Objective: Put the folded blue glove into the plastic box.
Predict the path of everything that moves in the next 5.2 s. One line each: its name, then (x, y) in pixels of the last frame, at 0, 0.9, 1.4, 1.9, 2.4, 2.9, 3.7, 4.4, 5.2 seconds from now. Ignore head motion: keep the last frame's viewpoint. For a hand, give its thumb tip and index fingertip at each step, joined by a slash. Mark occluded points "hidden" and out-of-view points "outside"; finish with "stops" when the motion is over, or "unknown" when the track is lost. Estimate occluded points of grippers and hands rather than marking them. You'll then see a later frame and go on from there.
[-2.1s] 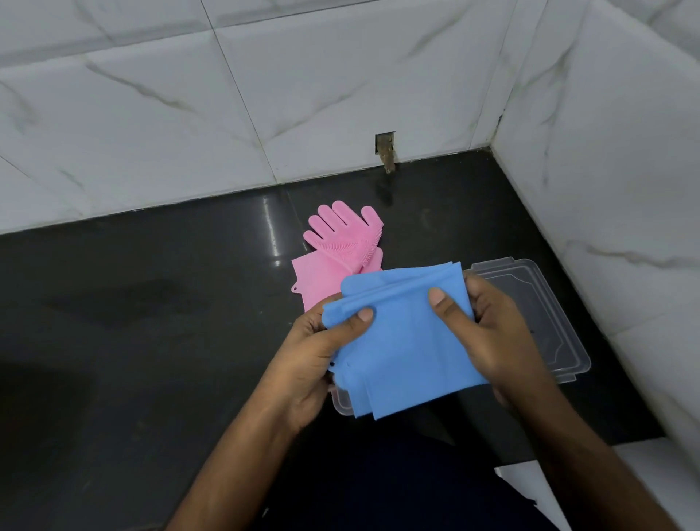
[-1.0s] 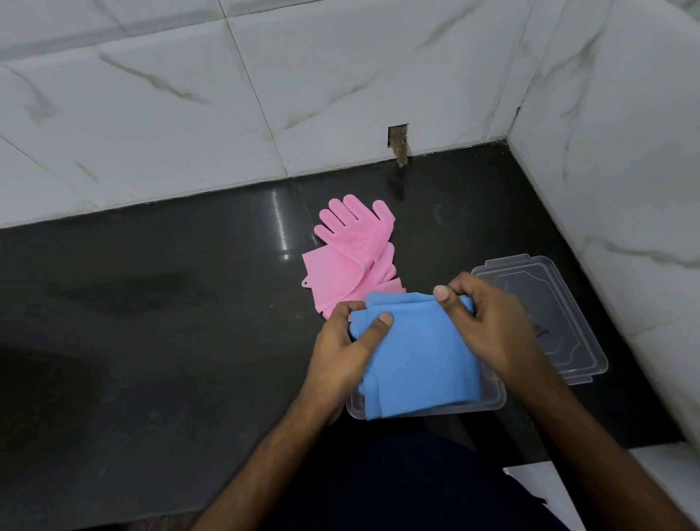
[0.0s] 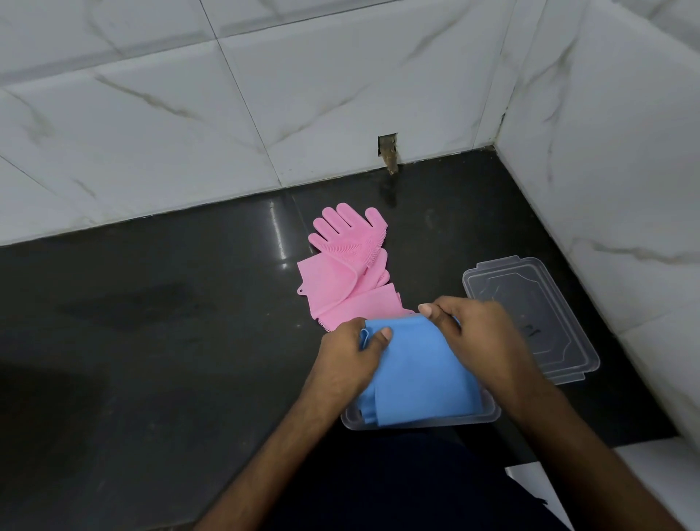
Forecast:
folded blue rubber glove: (420, 372) (421, 385) (411, 388) (392, 390) (394, 384) (396, 385) (397, 380) (389, 380) (381, 383)
clear plastic box with red latches: (421, 385) (419, 391) (406, 385) (403, 379) (400, 374) (403, 371) (400, 374) stops
left hand: (384, 325)/(375, 340) (392, 329)/(379, 346) (384, 328)/(373, 342) (378, 327)/(363, 334) (371, 396)/(380, 329) (367, 402)/(380, 325) (362, 396)/(373, 326) (373, 400)/(377, 330) (369, 399)/(366, 333)
right hand: (426, 304)/(431, 323) (451, 342)/(462, 348) (445, 396)/(439, 367) (414, 420)/(388, 351) (408, 417)/(386, 340) (407, 420)/(401, 340) (433, 407)/(425, 351) (425, 404)/(400, 341) (403, 408)/(389, 331)

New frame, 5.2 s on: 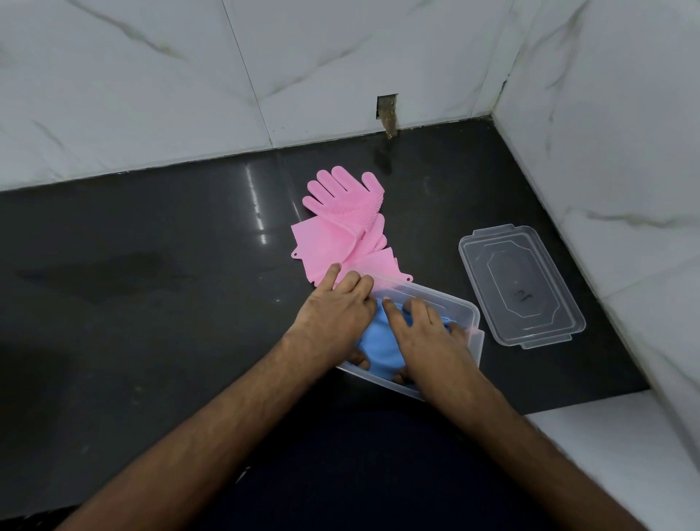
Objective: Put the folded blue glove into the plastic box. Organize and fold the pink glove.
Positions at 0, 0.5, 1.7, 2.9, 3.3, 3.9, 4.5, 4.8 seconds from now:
clear plastic box with red latches: (400, 337) (401, 338) (374, 350) (426, 341) (419, 335) stops
pink silicone glove: (365, 264) (365, 264) (365, 264) (365, 264) (356, 272) (282, 228) (205, 311) (104, 234)
left hand: (368, 359)/(364, 296) (379, 357)/(379, 288) (309, 367)/(324, 351) (372, 334)/(364, 309) (329, 311)/(320, 285) (270, 275)/(238, 259) (200, 312)/(196, 300) (104, 236)/(97, 221)
right hand: (401, 368)/(388, 293) (406, 357)/(409, 315) (418, 317)/(395, 287) (389, 273)/(384, 258) (371, 269)/(371, 251) (275, 188)/(275, 186) (188, 198)/(186, 197) (87, 140)/(94, 140)

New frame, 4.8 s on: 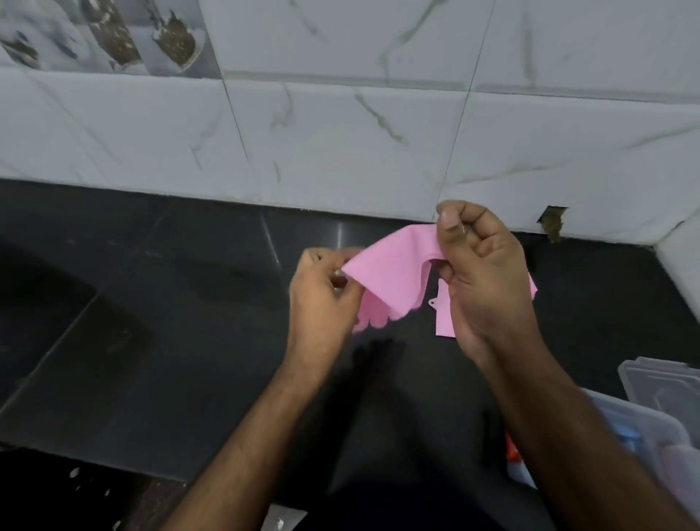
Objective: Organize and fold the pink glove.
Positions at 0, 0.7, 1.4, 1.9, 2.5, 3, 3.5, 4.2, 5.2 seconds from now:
pink silicone glove: (392, 274) (384, 370) (379, 448) stops
pink silicone glove: (446, 309) (446, 309) (493, 286) (540, 265) (412, 347) (393, 374) (395, 354) (402, 350) (391, 346)
left hand: (367, 271)/(371, 259) (336, 400)/(362, 398) (434, 322)/(435, 307) (450, 331)/(452, 319) (371, 302)/(407, 325) (385, 342)/(399, 347) (374, 356)/(372, 339) (389, 330)/(395, 332) (376, 325)/(378, 310)
right hand: (444, 213)/(438, 212) (393, 438)/(392, 446) (477, 337)/(486, 325) (512, 271)/(514, 263) (428, 344)/(436, 314) (397, 373)/(410, 327) (397, 389)/(409, 338) (424, 326)/(425, 314) (404, 347)/(414, 311)

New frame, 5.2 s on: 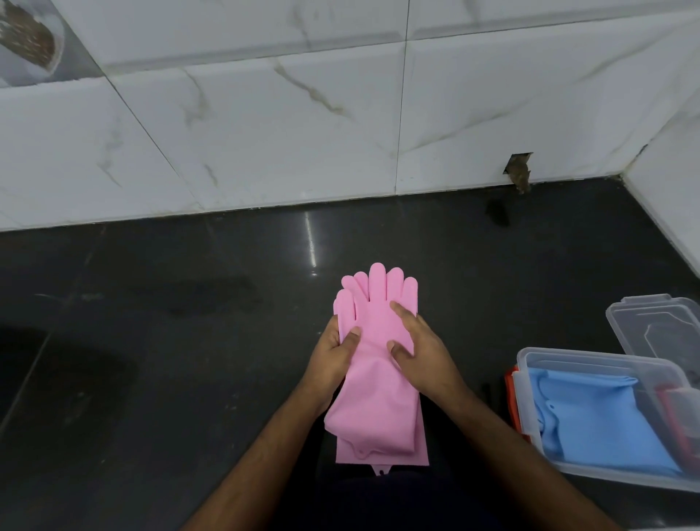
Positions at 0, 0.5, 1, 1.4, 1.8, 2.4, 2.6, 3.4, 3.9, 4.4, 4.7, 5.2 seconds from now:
left hand: (357, 326)/(356, 308) (363, 322)/(365, 308) (361, 333)/(368, 324) (354, 303)/(351, 332) (357, 295)/(359, 293) (337, 316)/(332, 311) (347, 333)/(333, 323) (349, 400)/(348, 410) (349, 413)/(345, 404) (347, 418)/(348, 422) (350, 417)/(350, 420) (351, 417)/(349, 404)
right hand: (391, 341)/(395, 301) (395, 341)/(410, 304) (387, 325)/(393, 287) (381, 335)/(384, 303) (381, 337)/(384, 304) (371, 376)/(364, 354) (378, 402)/(371, 365) (421, 417)/(427, 429) (424, 416)/(431, 428) (421, 421)/(426, 428) (422, 419)/(427, 428) (424, 417)/(428, 417)

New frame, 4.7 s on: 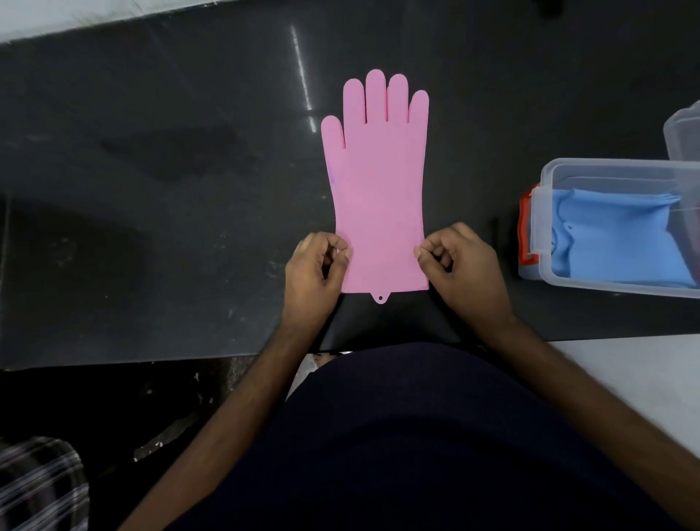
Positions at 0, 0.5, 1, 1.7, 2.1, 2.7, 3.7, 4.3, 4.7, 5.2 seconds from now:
pink silicone glove: hidden hidden hidden hidden (379, 242) (385, 240) (396, 248) (395, 237) stops
pink silicone glove: (378, 188) (378, 189) (377, 190) (380, 194) (382, 219) (385, 232) (395, 239) stops
left hand: (343, 251)/(343, 254) (345, 252)/(343, 240) (346, 251)/(343, 221) (320, 282)/(357, 236) (384, 285)/(364, 221) (343, 256)/(352, 269) (348, 250)/(370, 247) (361, 218)/(337, 255) (363, 206)/(343, 242) (368, 204)/(355, 244)
right hand: (420, 250)/(425, 258) (422, 249)/(428, 248) (438, 300)/(423, 278) (435, 248)/(423, 251) (412, 238)/(404, 222) (441, 251)/(426, 213) (436, 270)/(434, 250) (439, 230)/(445, 248) (439, 224)/(445, 248) (376, 256)/(387, 204)

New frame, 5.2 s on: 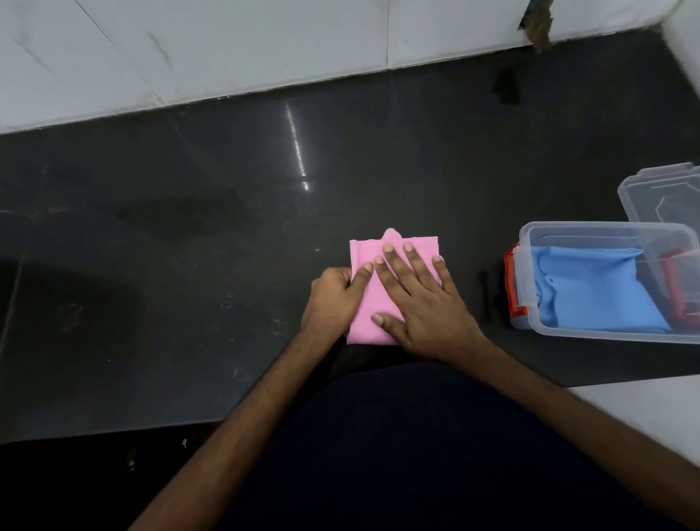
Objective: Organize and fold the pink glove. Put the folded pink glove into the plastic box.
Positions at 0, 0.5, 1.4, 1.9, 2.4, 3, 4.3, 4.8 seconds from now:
pink silicone glove: (392, 291) (391, 292) (398, 278) (504, 246) (639, 308) (612, 298) (613, 291) (613, 286)
pink silicone glove: (392, 289) (391, 290) (399, 276) (499, 245) (640, 305) (611, 293) (615, 289) (614, 283)
left hand: (367, 263)/(356, 299) (387, 272)/(355, 275) (387, 245)/(390, 239) (472, 223)/(461, 209) (647, 243)/(651, 204) (601, 202)/(578, 233) (593, 218)/(579, 249) (605, 210)/(577, 245)
right hand: (377, 311)/(384, 262) (377, 309)/(384, 258) (434, 269)/(431, 256) (545, 240)/(540, 209) (663, 269)/(666, 275) outside/(690, 249) (686, 247)/(673, 248) (694, 273)/(683, 257)

